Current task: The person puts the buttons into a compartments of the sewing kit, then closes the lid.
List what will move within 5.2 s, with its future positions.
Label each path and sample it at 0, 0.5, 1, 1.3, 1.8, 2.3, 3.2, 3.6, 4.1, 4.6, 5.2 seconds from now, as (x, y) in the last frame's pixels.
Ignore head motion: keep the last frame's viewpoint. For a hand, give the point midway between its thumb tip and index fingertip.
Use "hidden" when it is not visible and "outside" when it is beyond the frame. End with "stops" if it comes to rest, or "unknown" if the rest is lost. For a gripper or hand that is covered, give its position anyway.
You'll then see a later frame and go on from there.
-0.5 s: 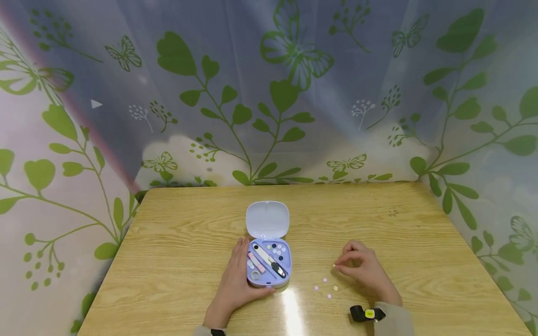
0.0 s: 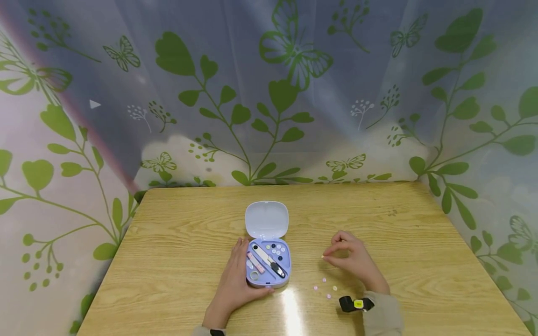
small pale yellow button: (323, 257) (306, 250) (291, 250) (286, 252) stops
right hand: (322, 253) (306, 246) (292, 246) (286, 249) (284, 250) (283, 251) (296, 246) (313, 249) (321, 265) (321, 274) (319, 272)

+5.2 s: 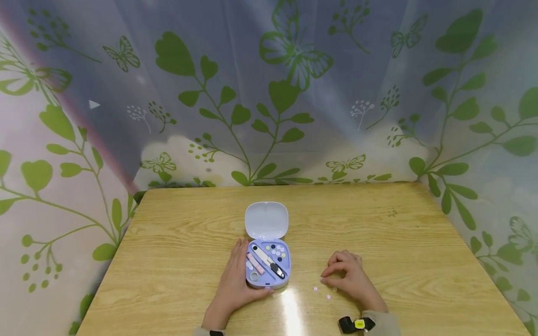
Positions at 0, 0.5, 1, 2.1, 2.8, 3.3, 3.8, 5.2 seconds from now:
small pale pink button: (321, 278) (322, 278) (322, 278) (319, 274) (305, 261) (291, 257) (284, 259) (285, 260)
right hand: (319, 273) (319, 273) (319, 273) (318, 270) (305, 257) (293, 254) (285, 256) (290, 251)

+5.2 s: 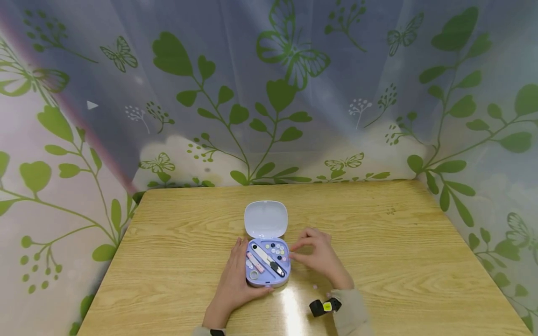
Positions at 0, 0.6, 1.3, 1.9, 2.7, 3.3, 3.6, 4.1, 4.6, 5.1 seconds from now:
small pale pink button: (315, 287) (315, 287) (315, 287) (315, 287) (313, 285) (312, 285) (311, 284) (312, 283) (312, 280) (310, 275)
right hand: (289, 250) (308, 256) (312, 276) (312, 281) (312, 280) (309, 280) (309, 280) (309, 278) (310, 276) (310, 270)

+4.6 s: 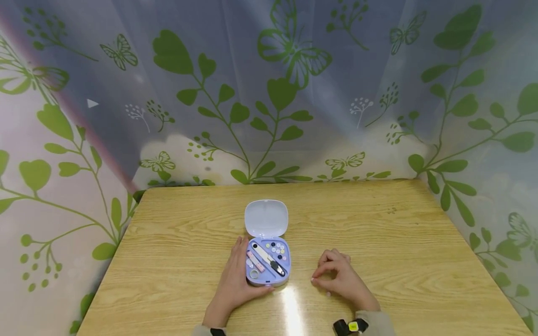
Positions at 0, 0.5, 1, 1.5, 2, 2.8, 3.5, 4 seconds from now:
small pale pink button: (312, 279) (311, 274) (304, 266) (292, 261) (285, 260) (284, 259) hidden hidden
right hand: (310, 275) (310, 270) (304, 262) (292, 257) (285, 257) (284, 257) (286, 252) (302, 246)

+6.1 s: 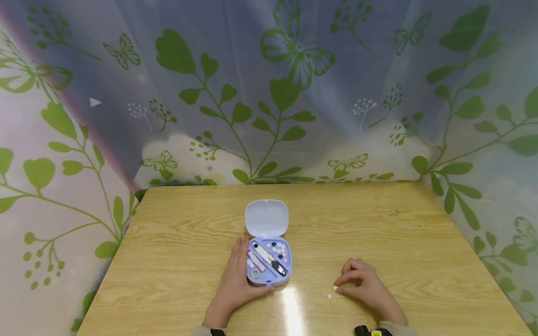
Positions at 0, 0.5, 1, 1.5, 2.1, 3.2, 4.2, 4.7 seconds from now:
small pale yellow button: (335, 287) (333, 285) (332, 284) (332, 282) (329, 275) (305, 252) (274, 247) (270, 246)
right hand: (332, 282) (332, 280) (330, 280) (330, 278) (328, 272) (305, 250) (274, 245) (271, 244)

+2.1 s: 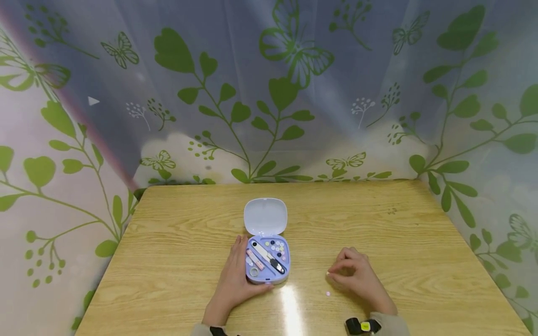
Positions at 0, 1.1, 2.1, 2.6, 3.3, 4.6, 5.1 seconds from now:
small pale yellow button: (328, 273) (304, 251) (273, 246) (269, 244) stops
right hand: (327, 270) (303, 248) (273, 243) (270, 243) (269, 242) (268, 239) (273, 235)

